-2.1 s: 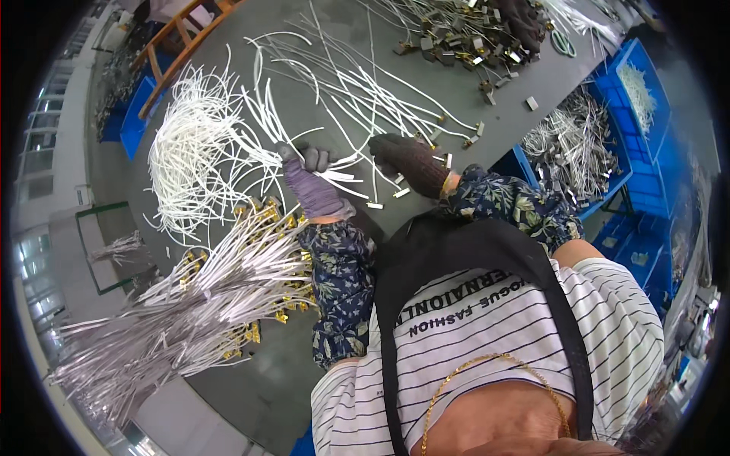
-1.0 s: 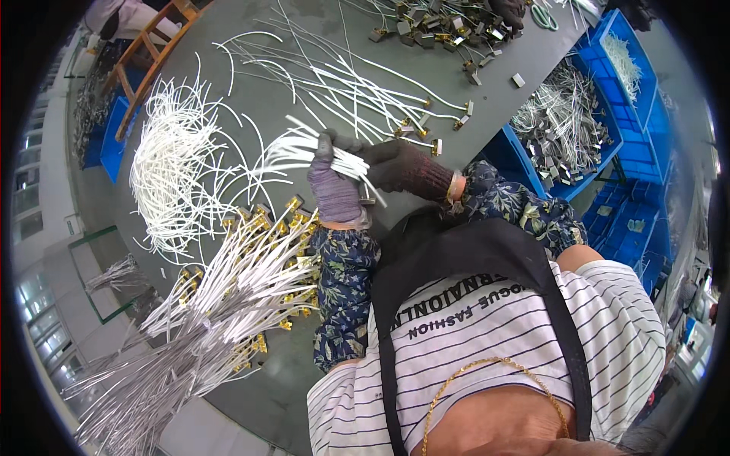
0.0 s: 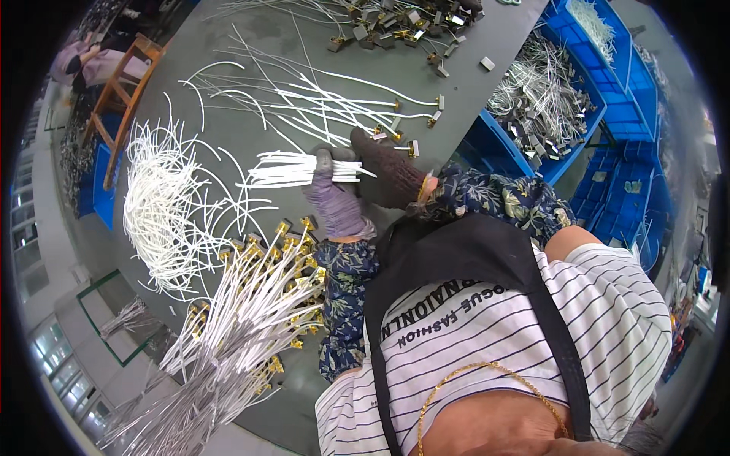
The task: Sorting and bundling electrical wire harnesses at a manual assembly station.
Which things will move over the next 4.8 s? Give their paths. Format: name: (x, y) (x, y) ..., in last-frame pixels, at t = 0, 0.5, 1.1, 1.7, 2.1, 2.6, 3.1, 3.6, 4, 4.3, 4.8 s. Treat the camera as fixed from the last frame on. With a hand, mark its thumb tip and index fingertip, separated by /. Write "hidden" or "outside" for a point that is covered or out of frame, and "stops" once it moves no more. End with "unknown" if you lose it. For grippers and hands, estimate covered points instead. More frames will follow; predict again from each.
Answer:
bundle of white sleeves: (302, 170) (250, 187) (304, 142) (436, 99) (348, 58) (384, 81) (315, 81) (412, 70) (438, 93) (381, 61) (461, 103)
thin wire with metal connector: (432, 55) (432, 55) (446, 70) (491, 145) (472, 142) (448, 140) (382, 119) hidden hidden hidden hidden
thin wire with metal connector: hidden hidden hidden (429, 46) (429, 46) (429, 46) (429, 46) (446, 59) (493, 146) (482, 137) (470, 130)
left hand: (316, 156)/(321, 149) (295, 161)/(296, 166) (349, 136)/(355, 140) (457, 96)/(458, 100) (380, 49)/(383, 50) (422, 103)/(425, 106) (353, 116)/(352, 119) (442, 95)/(449, 96) (464, 105)/(469, 109) (418, 60)/(417, 62) (482, 127)/(474, 126)
right hand: (352, 186)/(348, 146) (385, 133)/(378, 129) (478, 100)/(475, 88) (551, 213)/(550, 212) (546, 216)/(546, 218) (530, 191)/(532, 195) (443, 122)/(436, 86) (468, 79)/(464, 80) (541, 211)/(541, 204) (542, 231)/(540, 224) (530, 207)/(527, 202)

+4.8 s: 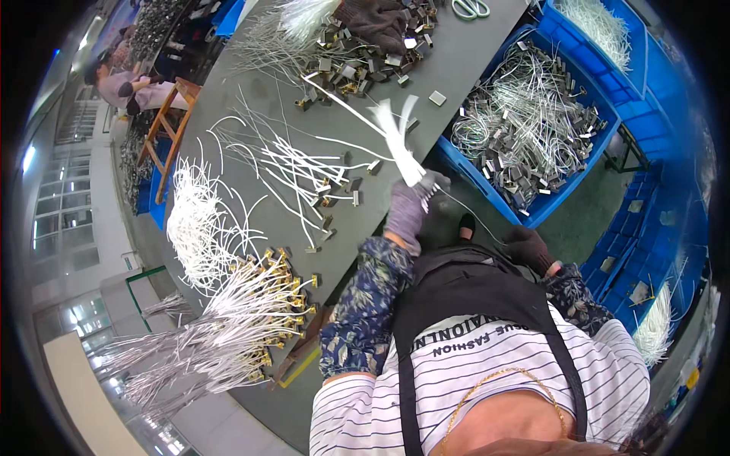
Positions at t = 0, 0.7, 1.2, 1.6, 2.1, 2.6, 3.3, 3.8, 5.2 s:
bundle of white sleeves: (399, 148) (265, 196) (281, 175) (294, 168) (360, 145) (275, 153) (257, 204) (277, 202) (280, 181)
thin wire with metal connector: (416, 173) (332, 197) (298, 170) hidden hidden hidden hidden hidden hidden
thin wire with metal connector: (382, 108) (382, 108) (382, 108) (382, 103) (436, 195) (400, 195) (369, 217) (360, 216) (312, 196)
left hand: (421, 170)/(419, 169) (278, 181)/(287, 173) (314, 177)/(319, 178) (325, 172)/(333, 173) (380, 149)/(393, 149) (296, 138)/(304, 133) (271, 189)/(285, 178) (316, 202)/(334, 198) (300, 181)/(312, 180)
right hand: (508, 250)/(509, 243) (430, 231)/(429, 228) (361, 204)/(360, 181) (411, 140)/(412, 130) (522, 271)/(524, 266) (529, 265)/(526, 255) (511, 258)/(509, 249) (509, 258)/(509, 252) (373, 225)/(359, 221)

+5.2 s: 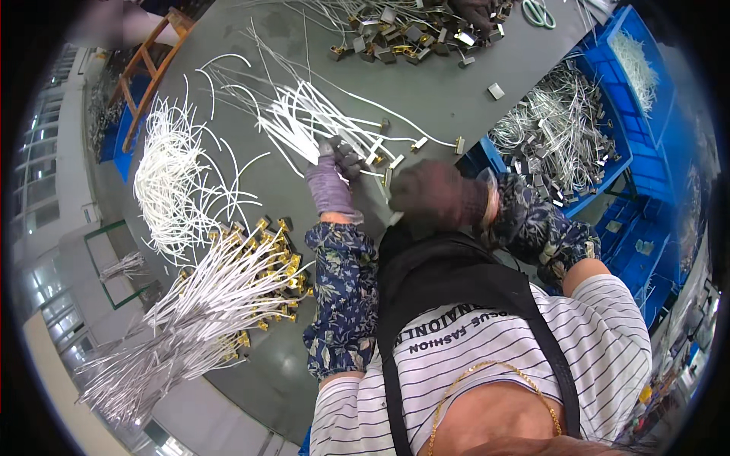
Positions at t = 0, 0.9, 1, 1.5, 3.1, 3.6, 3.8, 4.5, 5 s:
bundle of white sleeves: (297, 139) (310, 128) (271, 147) (290, 152) (441, 148) (324, 124) (278, 120) (379, 113) (307, 99)
thin wire with metal connector: hidden hidden hidden (414, 58) (444, 172) (357, 131) hidden hidden hidden
thin wire with metal connector: hidden hidden hidden hidden (426, 60) (426, 60) (426, 60) (439, 170) (432, 180)
left hand: (323, 142)/(336, 143) (335, 148)/(337, 158) (302, 156)/(311, 161) (310, 148)/(332, 146) (460, 171)/(458, 169) (370, 139)/(360, 141) (320, 139)/(322, 144) (413, 117)/(419, 118) (325, 85)/(337, 84)
right hand: (411, 210)/(397, 205) (394, 188)/(382, 153) (395, 144)/(394, 95) (429, 82)/(435, 77) (515, 255)/(514, 256) (432, 181)/(427, 141) (430, 107)/(442, 76) (518, 266)/(518, 270) (524, 266)/(523, 270)

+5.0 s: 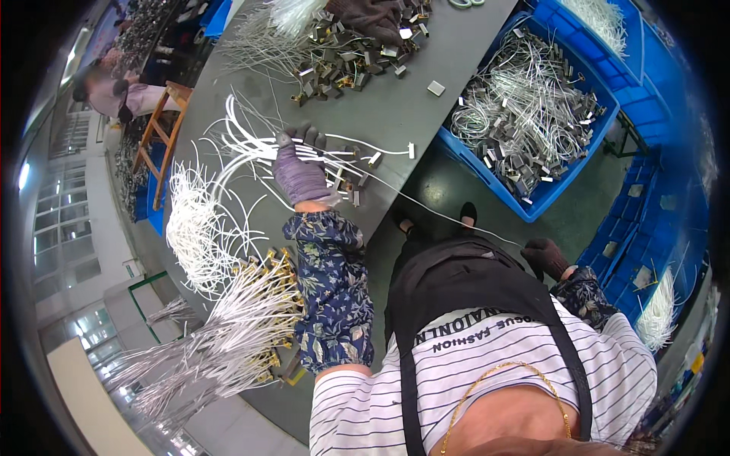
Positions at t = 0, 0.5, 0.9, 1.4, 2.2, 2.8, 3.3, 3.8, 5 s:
bundle of white sleeves: (268, 149) (360, 149) (296, 168) (285, 176) (357, 146) (296, 145) (261, 169) (379, 159) (282, 178)
thin wire with metal connector: (394, 189) (395, 175) (351, 179) hidden hidden hidden hidden hidden hidden
thin wire with metal connector: hidden hidden hidden (335, 80) (380, 115) (420, 183) (402, 186) (394, 171) hidden
left hand: (277, 136)/(290, 131) (403, 164)/(402, 166) (340, 165)/(341, 169) (306, 178)/(319, 181) (382, 152)/(391, 149) (323, 134)/(334, 127) (261, 153)/(272, 141) (407, 170)/(408, 170) (305, 186)/(320, 184)
right hand: (525, 253)/(527, 258) (520, 246)/(521, 252) (435, 199)/(432, 190) (348, 93)/(344, 78) (420, 196)/(415, 183) (534, 262)/(536, 263) (527, 251)/(528, 250) (501, 229)/(504, 230) (415, 136)/(415, 131)

